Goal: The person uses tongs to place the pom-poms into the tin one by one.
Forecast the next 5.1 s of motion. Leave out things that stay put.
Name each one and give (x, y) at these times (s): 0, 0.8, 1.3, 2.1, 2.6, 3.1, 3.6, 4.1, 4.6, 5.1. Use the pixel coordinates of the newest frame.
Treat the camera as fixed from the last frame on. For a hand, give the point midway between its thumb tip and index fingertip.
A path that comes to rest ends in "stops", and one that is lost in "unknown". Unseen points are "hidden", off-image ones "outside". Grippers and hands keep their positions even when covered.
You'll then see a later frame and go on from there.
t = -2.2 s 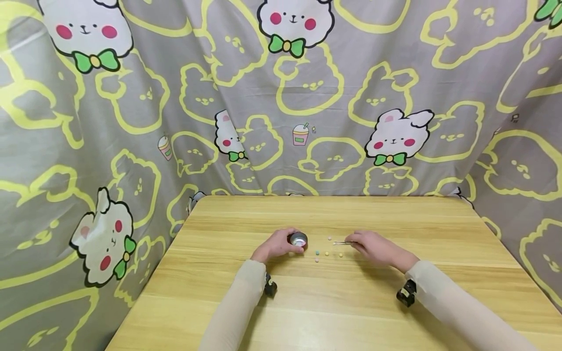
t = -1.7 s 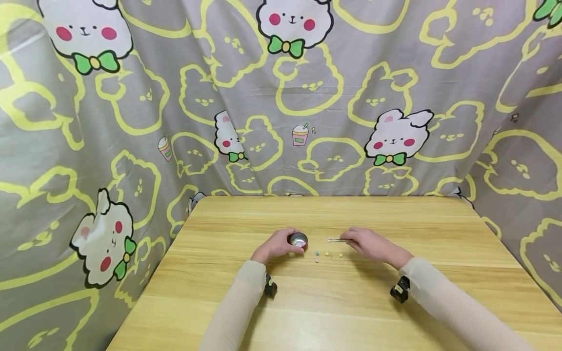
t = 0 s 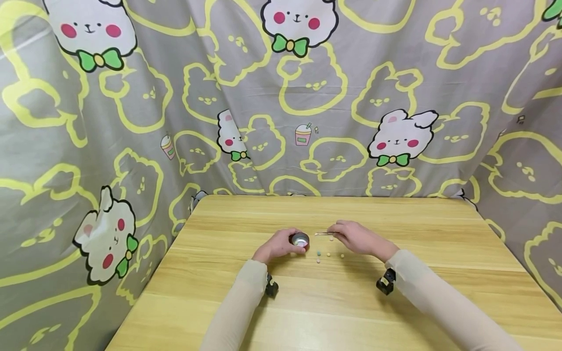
metal tweezers: (328, 234) (323, 233) (316, 235) (312, 237) (313, 236) (330, 233) (345, 238) (350, 245) (350, 250) (351, 254)
pink pom-pom: (316, 234) (312, 234) (305, 237) (301, 239) hidden hidden hidden hidden hidden hidden
right hand: (331, 236) (327, 235) (319, 238) (316, 239) (317, 238) (333, 236) (350, 242) (353, 249) (353, 255) (355, 257)

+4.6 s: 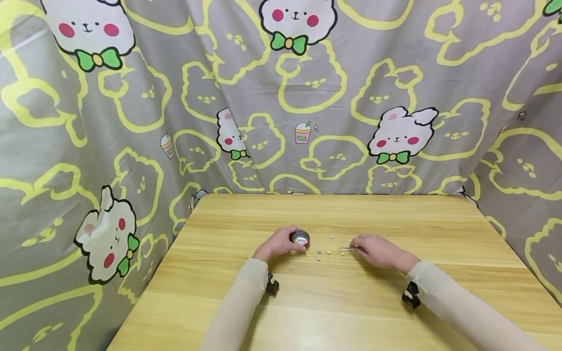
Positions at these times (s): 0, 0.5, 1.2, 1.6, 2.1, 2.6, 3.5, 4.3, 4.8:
metal tweezers: (350, 248) (351, 251) (354, 252) (353, 252) (353, 249) (354, 247) (353, 249) (363, 244) (365, 247)
right hand: (353, 252) (355, 255) (358, 256) (357, 256) (356, 253) (357, 251) (357, 253) (365, 249) (367, 250)

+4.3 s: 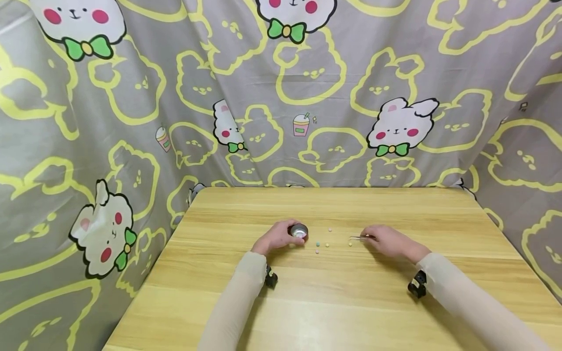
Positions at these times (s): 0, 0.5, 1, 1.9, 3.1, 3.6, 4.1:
metal tweezers: (361, 237) (363, 239) (365, 241) (362, 241) (339, 230) (326, 226) (320, 224)
yellow pom-pom: (350, 244) (350, 244) (350, 244) (350, 243) (328, 231) (315, 227) (310, 225)
right hand: (363, 241) (365, 243) (368, 245) (365, 245) (343, 234) (329, 228) (322, 225)

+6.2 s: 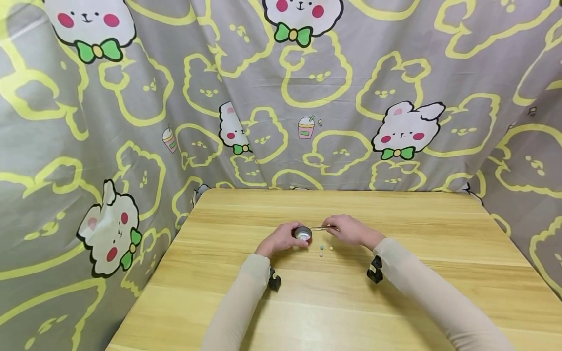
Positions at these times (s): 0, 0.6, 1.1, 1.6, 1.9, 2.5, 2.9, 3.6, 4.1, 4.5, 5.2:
metal tweezers: (322, 227) (326, 227) (336, 235) (342, 244) (343, 245) (344, 245) (345, 245) (343, 236) (337, 233) (333, 230) (325, 228)
yellow pom-pom: (331, 248) (331, 248) (331, 248) (331, 248) (331, 248) (334, 248) (334, 247) (333, 238) (326, 234) (322, 231) (314, 229)
right hand: (325, 230) (328, 230) (339, 237) (345, 247) (346, 248) (347, 249) (347, 249) (346, 240) (340, 236) (335, 233) (327, 231)

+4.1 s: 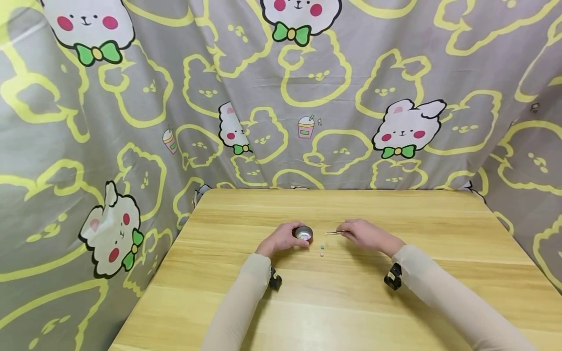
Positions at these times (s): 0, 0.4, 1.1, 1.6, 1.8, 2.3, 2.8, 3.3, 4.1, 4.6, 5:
metal tweezers: (337, 232) (333, 229) (325, 228) (322, 228) (321, 228) (316, 230) (319, 228) (335, 231) (338, 242) (334, 243) (333, 242)
yellow pom-pom: (327, 233) (323, 230) (315, 229) (312, 229) (310, 230) (305, 232) hidden hidden hidden hidden hidden
right hand: (340, 235) (336, 232) (327, 230) (325, 230) (324, 231) (320, 231) (321, 230) (338, 235) (341, 245) (337, 246) (336, 246)

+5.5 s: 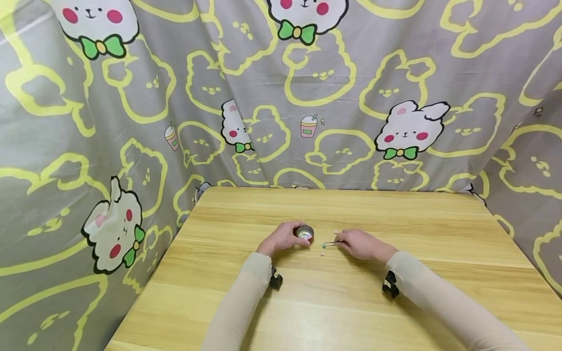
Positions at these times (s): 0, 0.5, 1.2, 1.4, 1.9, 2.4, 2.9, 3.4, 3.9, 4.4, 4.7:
metal tweezers: (335, 243) (335, 242) (338, 239) (338, 238) (339, 234) (334, 230) (327, 228) (320, 227) (317, 229) stops
teal pom-pom: (324, 246) (325, 245) (326, 241) (327, 239) (327, 236) (322, 231) (316, 230) (309, 229) (307, 232) stops
right hand: (337, 247) (338, 247) (341, 242) (341, 241) (342, 237) (337, 233) (330, 231) (323, 230) stops

